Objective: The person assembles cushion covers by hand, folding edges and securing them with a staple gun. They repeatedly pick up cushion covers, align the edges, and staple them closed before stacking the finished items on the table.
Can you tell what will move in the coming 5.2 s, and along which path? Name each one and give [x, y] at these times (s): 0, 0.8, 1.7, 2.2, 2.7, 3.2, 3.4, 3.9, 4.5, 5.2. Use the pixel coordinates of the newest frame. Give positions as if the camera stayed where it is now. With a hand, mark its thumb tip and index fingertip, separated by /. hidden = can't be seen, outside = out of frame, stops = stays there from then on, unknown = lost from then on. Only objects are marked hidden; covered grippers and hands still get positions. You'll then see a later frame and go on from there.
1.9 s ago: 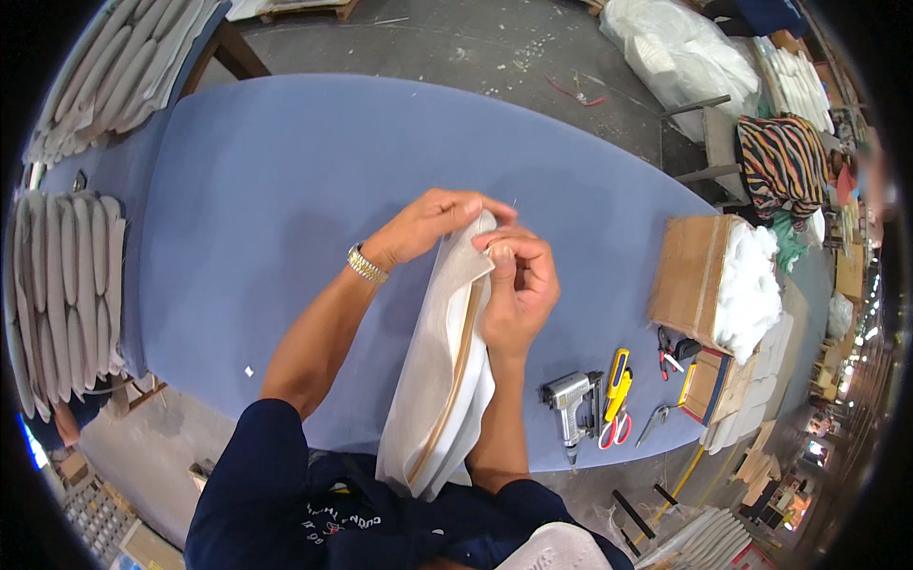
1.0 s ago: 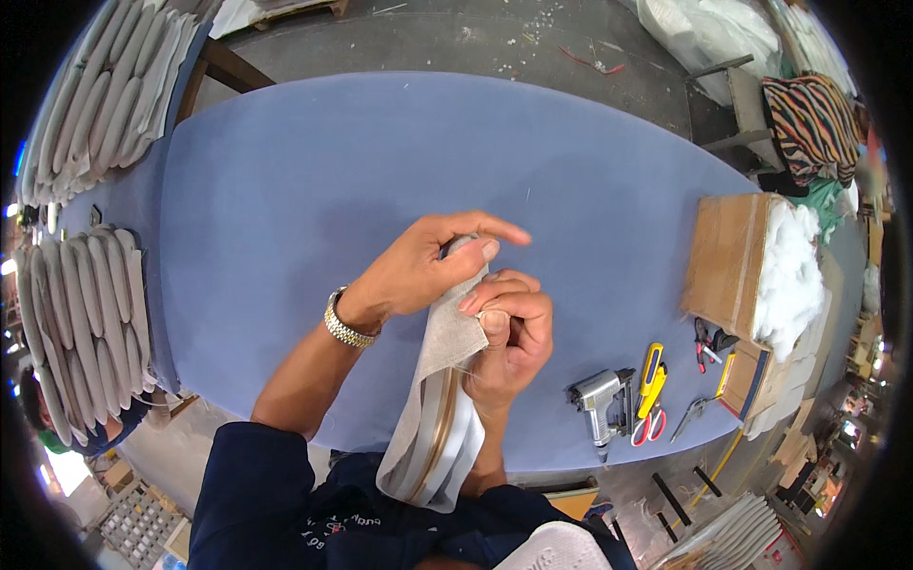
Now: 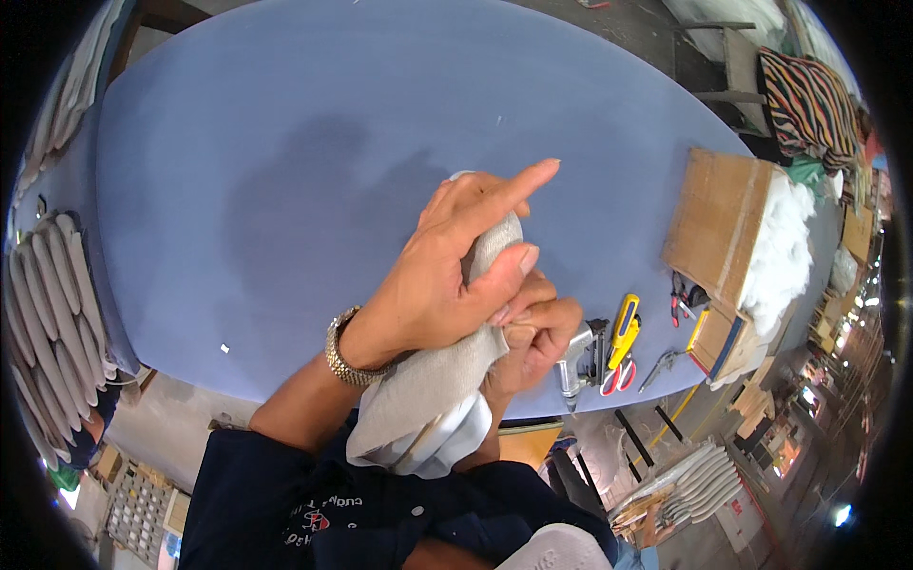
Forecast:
gray fabric-covered cushion: [439, 363] [476, 369] [455, 360] [444, 332] [441, 352] [435, 350] [439, 356] [381, 361] outside [390, 537]
silver pneumatic staple gun: [579, 359] [602, 347] [608, 351] [592, 329] [529, 295] [526, 287] [529, 272] [518, 350] [492, 352] [492, 352]
left hand: [517, 264]/[546, 173] [532, 285]/[553, 172] [531, 296]/[558, 173] [568, 185]/[550, 221] [556, 164]/[517, 199] [556, 155]/[521, 195] [557, 150]/[523, 189] [374, 47]/[403, 156] outside outside
right hand: [519, 338]/[521, 322] [575, 365]/[609, 333] [595, 369]/[588, 258] [557, 352]/[565, 239] [534, 337]/[536, 218] [518, 322]/[526, 221] [530, 312]/[534, 221] [493, 404]/[516, 356] outside [223, 516]/[282, 423]

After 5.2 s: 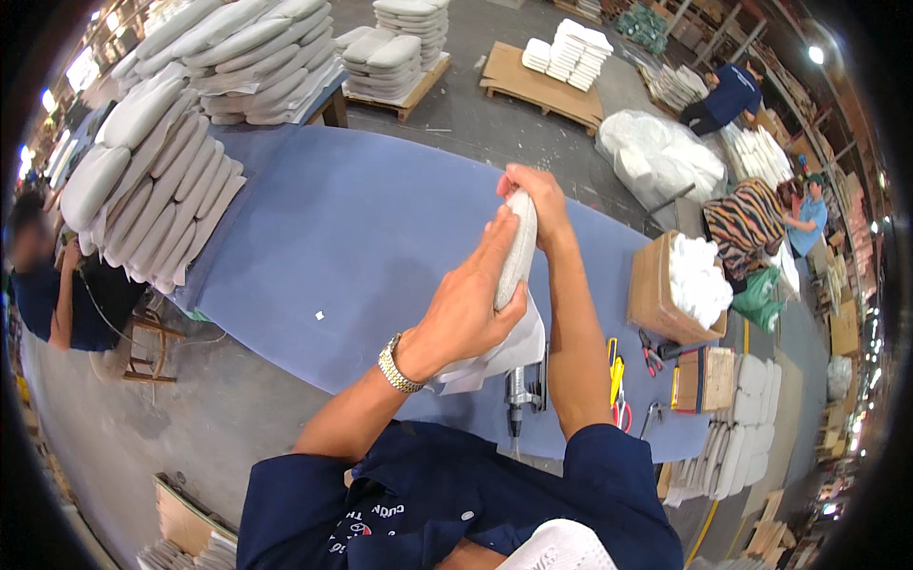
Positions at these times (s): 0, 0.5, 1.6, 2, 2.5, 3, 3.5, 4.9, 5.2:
gray fabric-covered cushion: [509, 278] [468, 284] [353, 357] [388, 338] [418, 343] [413, 329] [407, 323] [364, 348] [367, 333]
left hand: [518, 287]/[512, 217] [485, 257]/[505, 236] [303, 401]/[267, 358] [327, 426]/[294, 386] [366, 410]/[345, 371] [406, 360]/[389, 320] [452, 303]/[430, 271] [297, 255]/[341, 249] [297, 220]/[335, 210]
right hand: [515, 165]/[503, 194] [520, 168]/[486, 185] [453, 283]/[434, 294] [505, 207]/[485, 229] [502, 240]/[485, 256] [489, 244]/[468, 252] [481, 246]/[462, 251] [397, 375]/[399, 337] [387, 331]/[392, 332]

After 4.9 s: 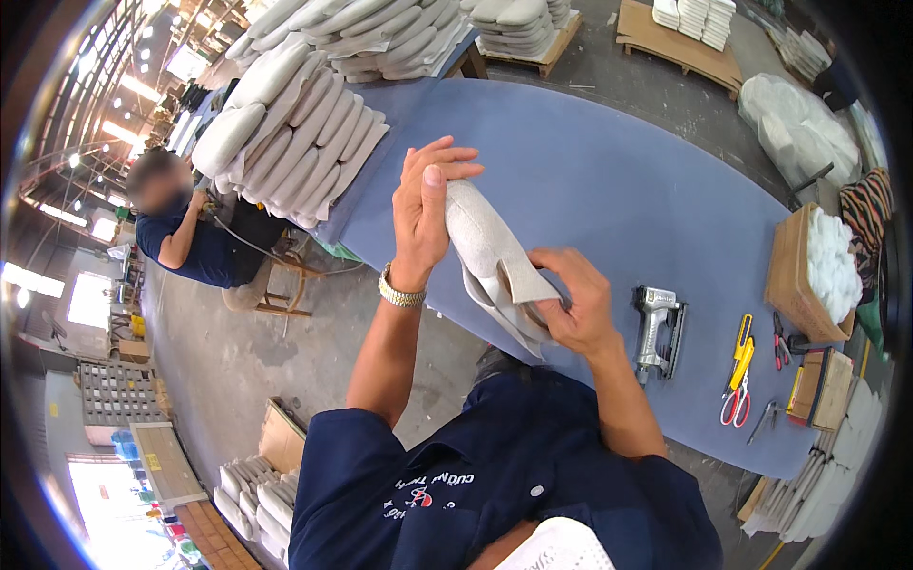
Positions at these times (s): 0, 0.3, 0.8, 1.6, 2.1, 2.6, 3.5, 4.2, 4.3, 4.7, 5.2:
gray fabric-covered cushion: [495, 264] [500, 252] [502, 235] [510, 226] [533, 222] [555, 215] [571, 240] [608, 225] [610, 222] [604, 207] [601, 207]
left hand: [432, 167]/[477, 169] [432, 139]/[471, 136] [477, 210]/[475, 138] [489, 196]/[491, 190] [504, 237]/[477, 172] [503, 235]/[501, 251] [607, 171]/[622, 156] [634, 167]/[639, 177] [633, 168]/[637, 179] [614, 174]/[615, 190] [612, 172]/[614, 192]
right hand: [526, 299]/[532, 259] [520, 251]/[526, 255] [519, 206]/[501, 224] [532, 210]/[535, 226] [545, 209]/[551, 221] [599, 172]/[591, 190] [625, 178]/[610, 188] [633, 177]/[632, 200] [629, 180]/[630, 200] [607, 196]/[616, 208] [605, 206]/[613, 214]

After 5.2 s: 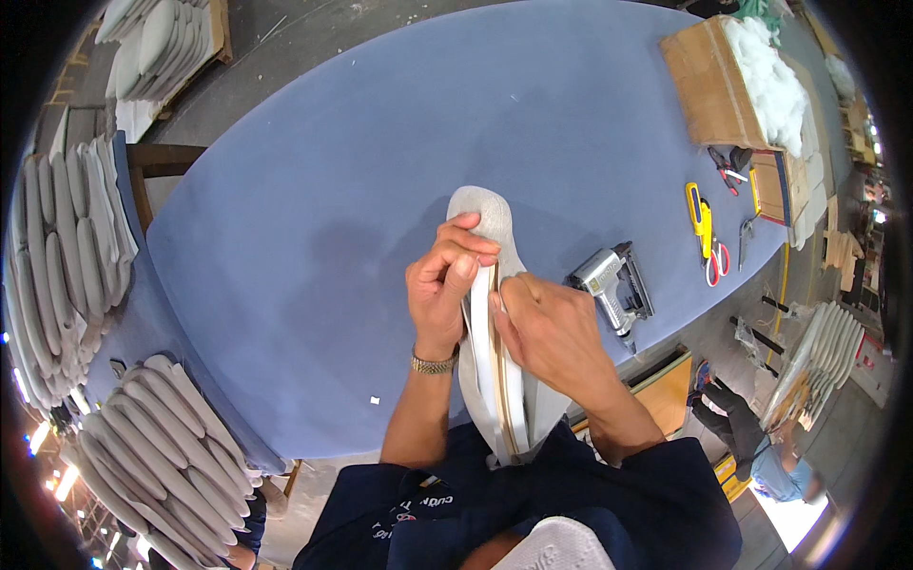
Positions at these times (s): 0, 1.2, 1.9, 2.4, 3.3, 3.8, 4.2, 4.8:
gray fabric-covered cushion: [496, 331] [504, 331] [499, 323] [496, 326] [470, 311] [491, 312] [492, 310] [479, 311]
silver pneumatic staple gun: [613, 288] [607, 285] [637, 261] [601, 260] [571, 249] [575, 241] [562, 249] [541, 243]
left hand: [464, 255]/[485, 269] [521, 242]/[516, 182] [517, 242]/[511, 185] [514, 244]/[509, 185] [500, 248]/[495, 178] [499, 115]/[529, 183] [503, 142]/[523, 196] [467, 139]/[501, 190]
right hand: [492, 306]/[514, 311] [604, 313]/[617, 275] [620, 286]/[634, 223] [591, 289]/[580, 214] [572, 284]/[536, 200] [575, 278]/[540, 194] [563, 290]/[529, 194] [541, 280]/[505, 195]

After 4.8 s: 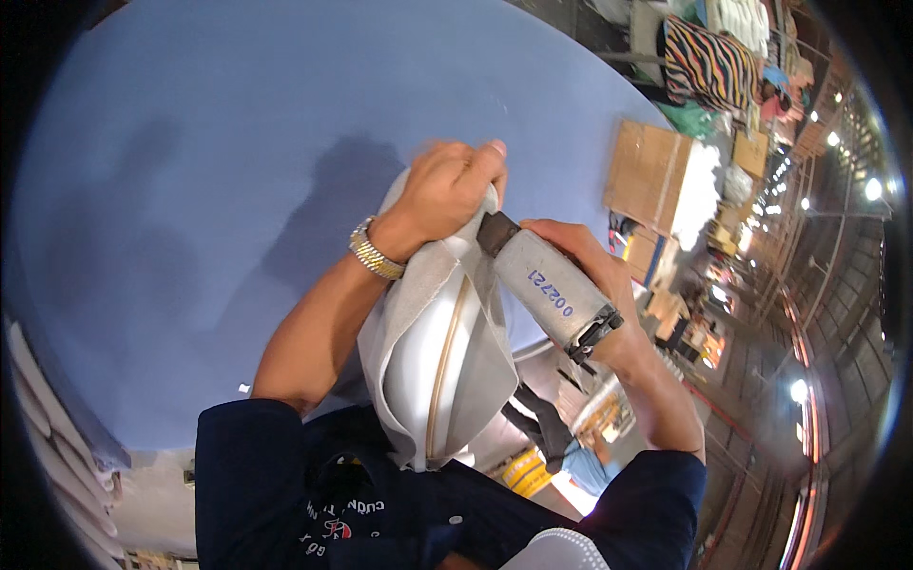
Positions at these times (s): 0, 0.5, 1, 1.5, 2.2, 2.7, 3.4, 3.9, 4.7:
gray fabric-covered cushion: [435, 321] [433, 336] [469, 463] [503, 500] [528, 525] [537, 530] [510, 431] [377, 425] [422, 420]
silver pneumatic staple gun: [549, 285] [539, 275] [497, 289] stops
left hand: [502, 148]/[487, 204] [490, 139]/[481, 193] [688, 446]/[566, 407] [544, 528]/[573, 493] [545, 519]/[535, 550] [539, 521]/[578, 536] [461, 446]/[444, 459] [360, 419]/[328, 403] [412, 404]/[398, 374]
right hand: [528, 312]/[528, 227] [521, 288]/[543, 251] [468, 445]/[525, 388] [542, 481]/[519, 456] [576, 534]/[544, 503] [598, 556]/[508, 532] [662, 347]/[608, 359] [510, 313]/[479, 315] [452, 416]/[448, 400]

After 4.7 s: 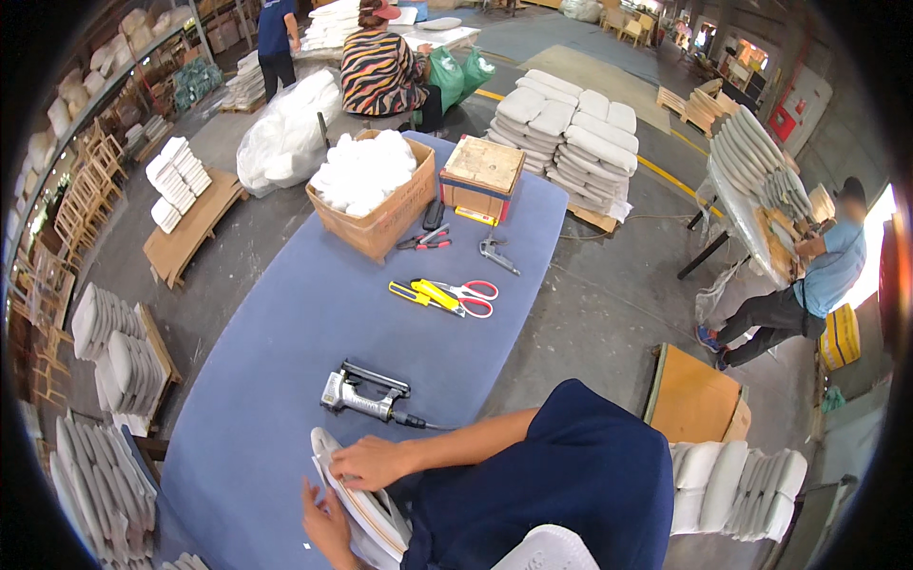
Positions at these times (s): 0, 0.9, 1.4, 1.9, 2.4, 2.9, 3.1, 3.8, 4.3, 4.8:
gray fabric-covered cushion: [359, 506] [361, 500] [368, 499] [368, 495] [366, 497] [367, 509] [362, 507] [370, 505] [353, 506] [328, 510]
left hand: [334, 496]/[306, 482] [332, 469]/[301, 452] [353, 466]/[312, 445] [357, 463]/[317, 442] [364, 465]/[322, 446] [359, 459]/[322, 434] [358, 458]/[326, 436] [364, 467]/[325, 437] [352, 474]/[324, 441] [321, 475]/[303, 457]
right hand: [351, 489]/[342, 480] [338, 464]/[329, 449] [333, 462]/[328, 451] [340, 457]/[335, 447] [342, 435]/[339, 426] [350, 446]/[346, 444] [348, 464]/[344, 460] [338, 439]/[361, 453] [340, 451]/[359, 465] [314, 454]/[332, 466]

